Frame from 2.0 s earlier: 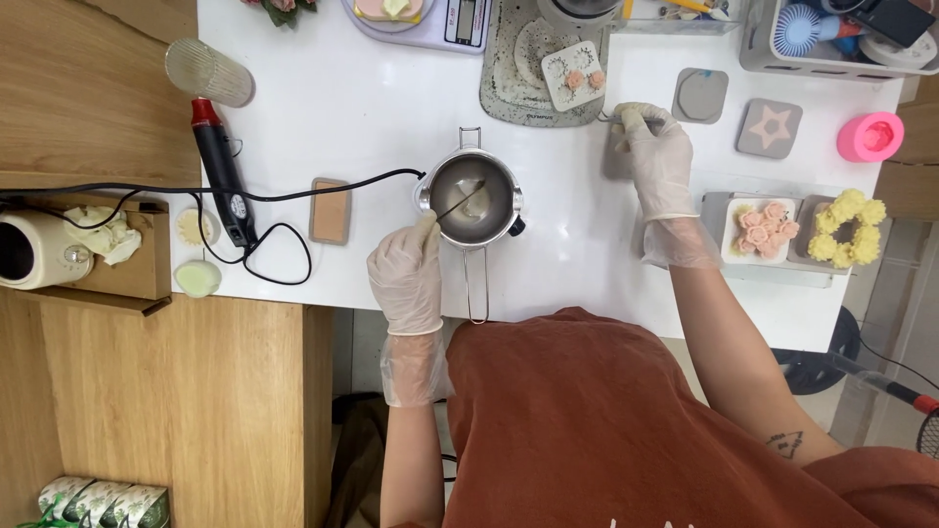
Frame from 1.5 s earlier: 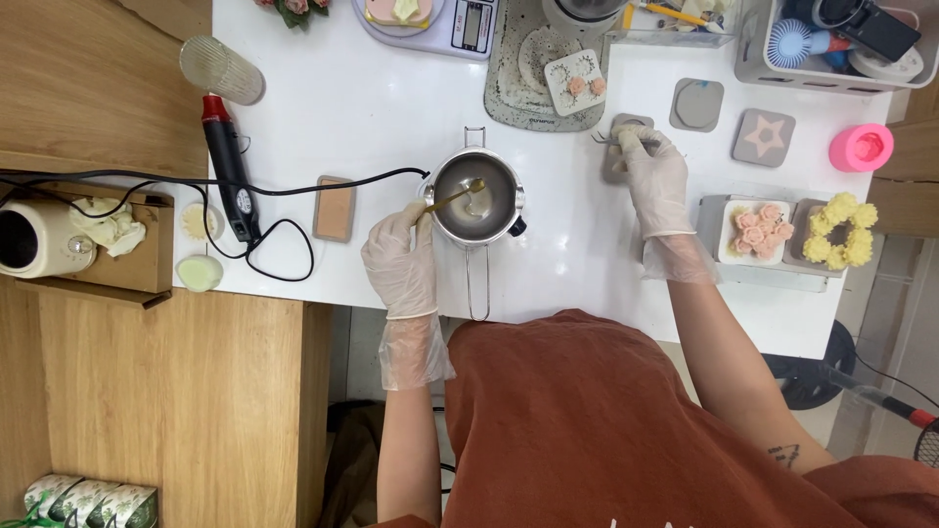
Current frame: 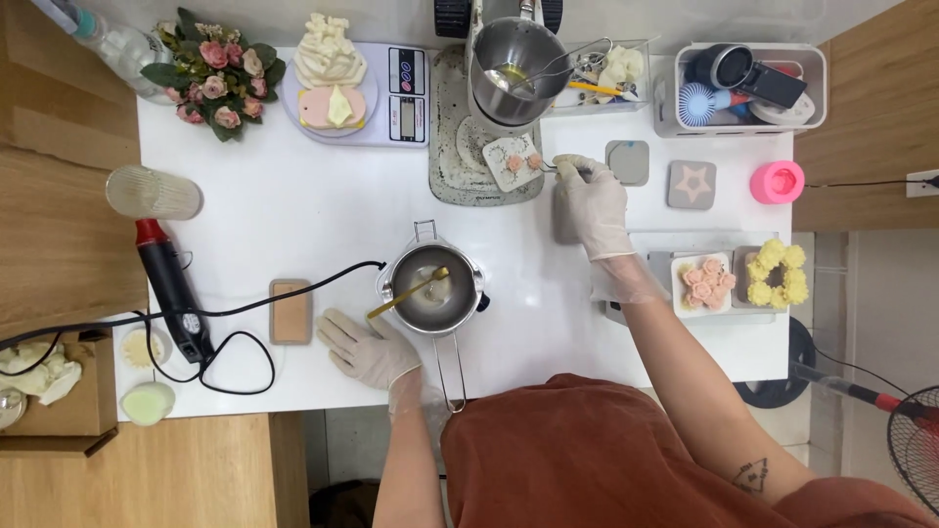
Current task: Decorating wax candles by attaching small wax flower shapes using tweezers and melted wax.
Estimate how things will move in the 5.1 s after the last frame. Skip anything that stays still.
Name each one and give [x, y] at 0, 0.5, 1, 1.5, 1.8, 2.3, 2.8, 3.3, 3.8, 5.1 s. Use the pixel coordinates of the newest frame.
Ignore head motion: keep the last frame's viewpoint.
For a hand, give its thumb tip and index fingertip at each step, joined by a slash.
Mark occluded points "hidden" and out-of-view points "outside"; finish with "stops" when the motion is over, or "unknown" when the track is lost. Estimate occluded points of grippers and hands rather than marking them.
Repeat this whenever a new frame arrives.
metal tweezers: [563, 169] [589, 184] [590, 197] [580, 191] [552, 180] [563, 197] [564, 199] [574, 187] [559, 175] [537, 171]
left hand: [371, 313]/[328, 310] [396, 305]/[338, 299] [371, 299]/[339, 295] [378, 304]/[338, 291] [373, 301]/[331, 292] [393, 346]/[375, 343] [432, 308]/[395, 296] [404, 321]/[354, 312] [390, 322]/[346, 318] [386, 329]/[346, 321]
right hand: [562, 165]/[558, 163] [594, 175]/[583, 178] [590, 194]/[579, 187] [579, 188]/[570, 181] [544, 177]/[540, 176] [562, 191]/[554, 191] [563, 195]/[555, 195] [566, 183]/[565, 181] [547, 172]/[551, 173] [523, 166]/[542, 174]

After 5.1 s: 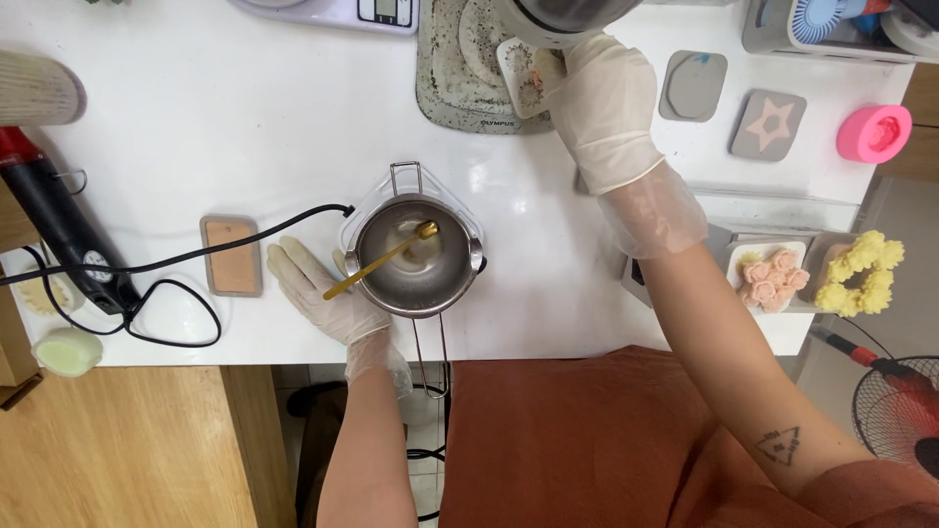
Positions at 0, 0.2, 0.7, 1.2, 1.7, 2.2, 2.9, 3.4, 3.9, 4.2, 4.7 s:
metal tweezers: [559, 57] [554, 58] [564, 59] [577, 63] [583, 67] [571, 60] [588, 68] [602, 65] [586, 63] [578, 64] [560, 68]
right hand: [540, 47]/[565, 63] [535, 57]/[566, 76] [559, 58]/[580, 71] [566, 70]/[570, 72] [579, 81]/[573, 77] [556, 66]/[585, 88] [572, 70]/[576, 68] [581, 71]/[581, 67] [569, 69]/[570, 59] [556, 67]/[566, 70] [550, 73]/[559, 78]

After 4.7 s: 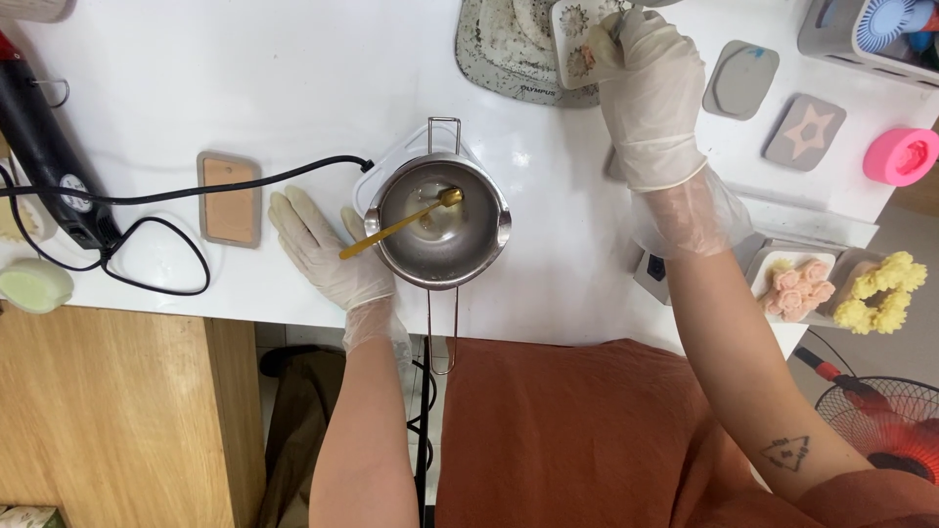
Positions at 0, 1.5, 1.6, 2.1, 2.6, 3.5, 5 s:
metal tweezers: [616, 29] [650, 43] [655, 39] [652, 35] [651, 31] hidden hidden
right hand: [605, 33]/[613, 41] [628, 45]/[632, 31] [630, 41]/[634, 33] [628, 39]/[631, 33] [626, 35]/[630, 35] [618, 48]/[620, 53] [639, 37]/[648, 39]

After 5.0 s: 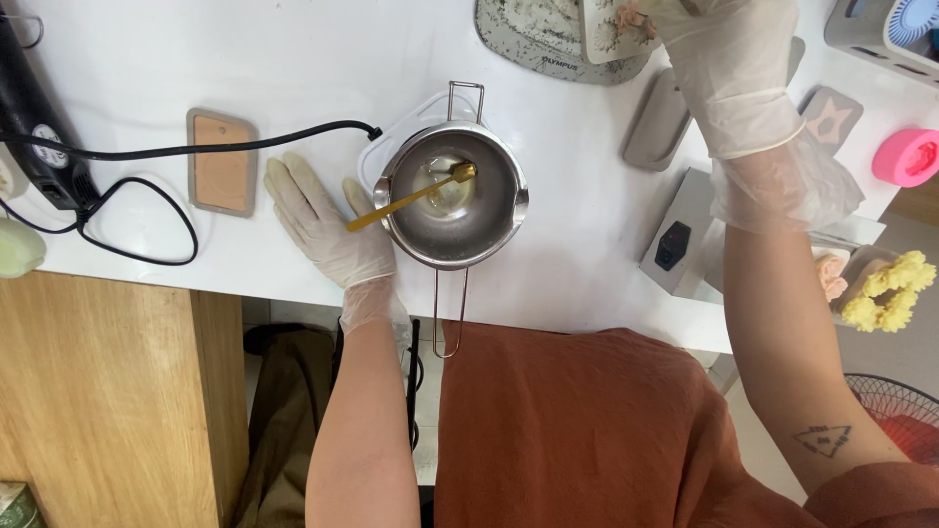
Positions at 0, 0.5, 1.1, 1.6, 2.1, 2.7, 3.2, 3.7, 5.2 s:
metal tweezers: hidden hidden hidden hidden hidden outside outside [700, 3] [700, 23]
small pink wax flower: [628, 19] [628, 19] [628, 19] [628, 19] [628, 19] [628, 19] [628, 19] [628, 19] outside
left hand: [346, 181]/[287, 154] [345, 182]/[287, 156] [346, 181]/[288, 154] [347, 180]/[290, 156] [348, 181]/[292, 156] [347, 177]/[290, 148] [348, 169]/[286, 141] [371, 217]/[374, 218] [396, 196]/[327, 180]

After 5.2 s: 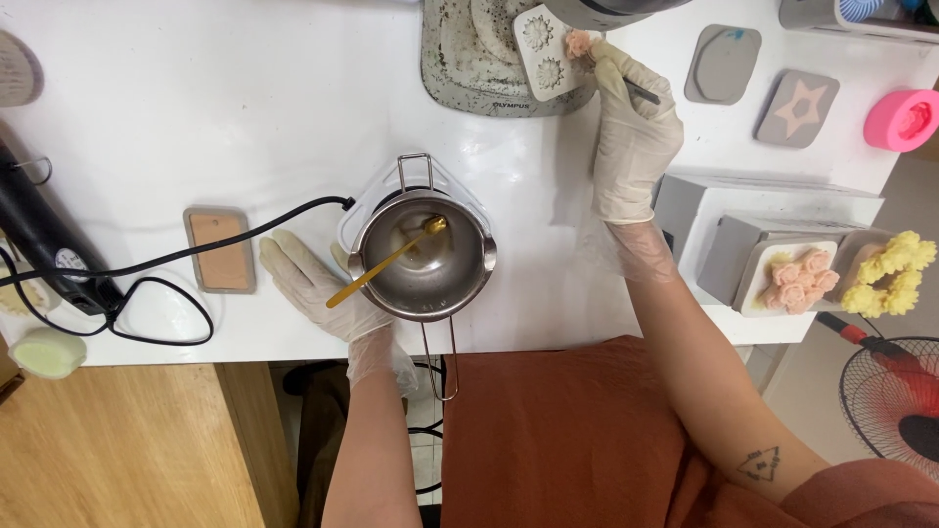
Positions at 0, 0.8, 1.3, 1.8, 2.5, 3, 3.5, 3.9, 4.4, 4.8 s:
metal tweezers: [628, 82] [591, 250] [474, 284] [446, 290] [443, 291] [454, 279] [466, 272] [458, 272] [457, 269] [450, 282]
small pink wax flower: [577, 43] [513, 195] [432, 254] [425, 260] [423, 261] [426, 258] [435, 247] stops
left hand: [381, 257]/[314, 255] [324, 245]/[262, 233] [322, 243]/[261, 230] [326, 246]/[267, 229] [326, 247]/[269, 229] stops
right hand: [605, 72]/[616, 56] [560, 239]/[562, 218] [445, 301]/[435, 276] [420, 296]/[411, 285] [419, 296]/[406, 290] [425, 284]/[432, 265] [444, 283]/[446, 261] [431, 285]/[435, 262] [429, 281]/[434, 258] [422, 283]/[424, 267]

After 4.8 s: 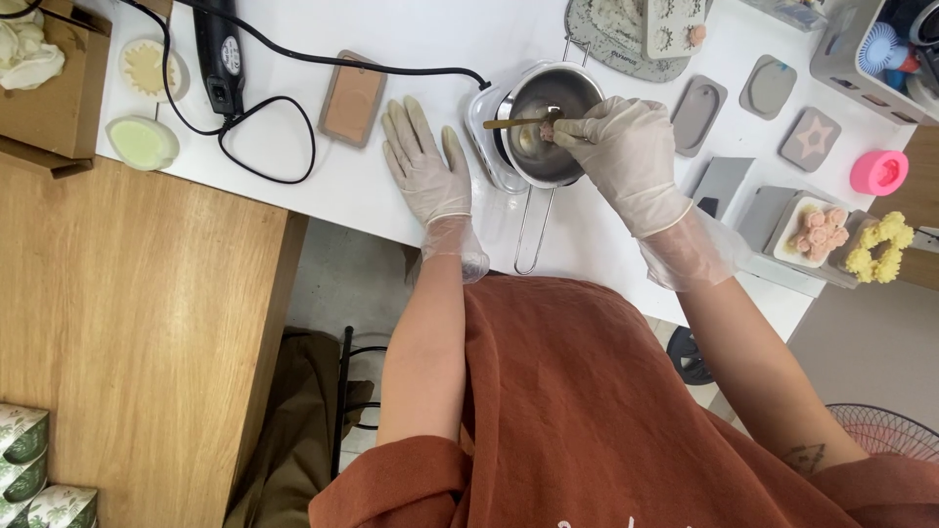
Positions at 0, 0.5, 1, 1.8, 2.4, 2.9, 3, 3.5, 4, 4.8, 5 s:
metal tweezers: [581, 136] [584, 135] [591, 130] [581, 133] [583, 132] [589, 133] [594, 134] [609, 132] [855, 183] [889, 209] [890, 209]
small pink wax flower: [547, 131] [546, 139] [550, 134] [545, 133] [546, 131] [547, 131] [551, 131] [566, 124] [818, 152] [861, 184] [863, 185]
left hand: [446, 130]/[408, 98] [447, 128]/[408, 97] [446, 128]/[408, 97] [444, 125]/[405, 93] [446, 124]/[407, 92] [446, 124]/[409, 91] [447, 125]/[408, 91] [441, 133]/[395, 104] [442, 159]/[406, 130] [747, 195]/[820, 120] [744, 193]/[815, 116]
right hand: [557, 134]/[561, 122] [558, 133]/[561, 124] [569, 135]/[575, 122] [559, 139]/[559, 126] [559, 135]/[567, 122] [563, 136]/[568, 124] [571, 135]/[575, 127] [587, 134]/[586, 127] [843, 180]/[846, 171] [875, 196]/[883, 197] [877, 199]/[886, 194]

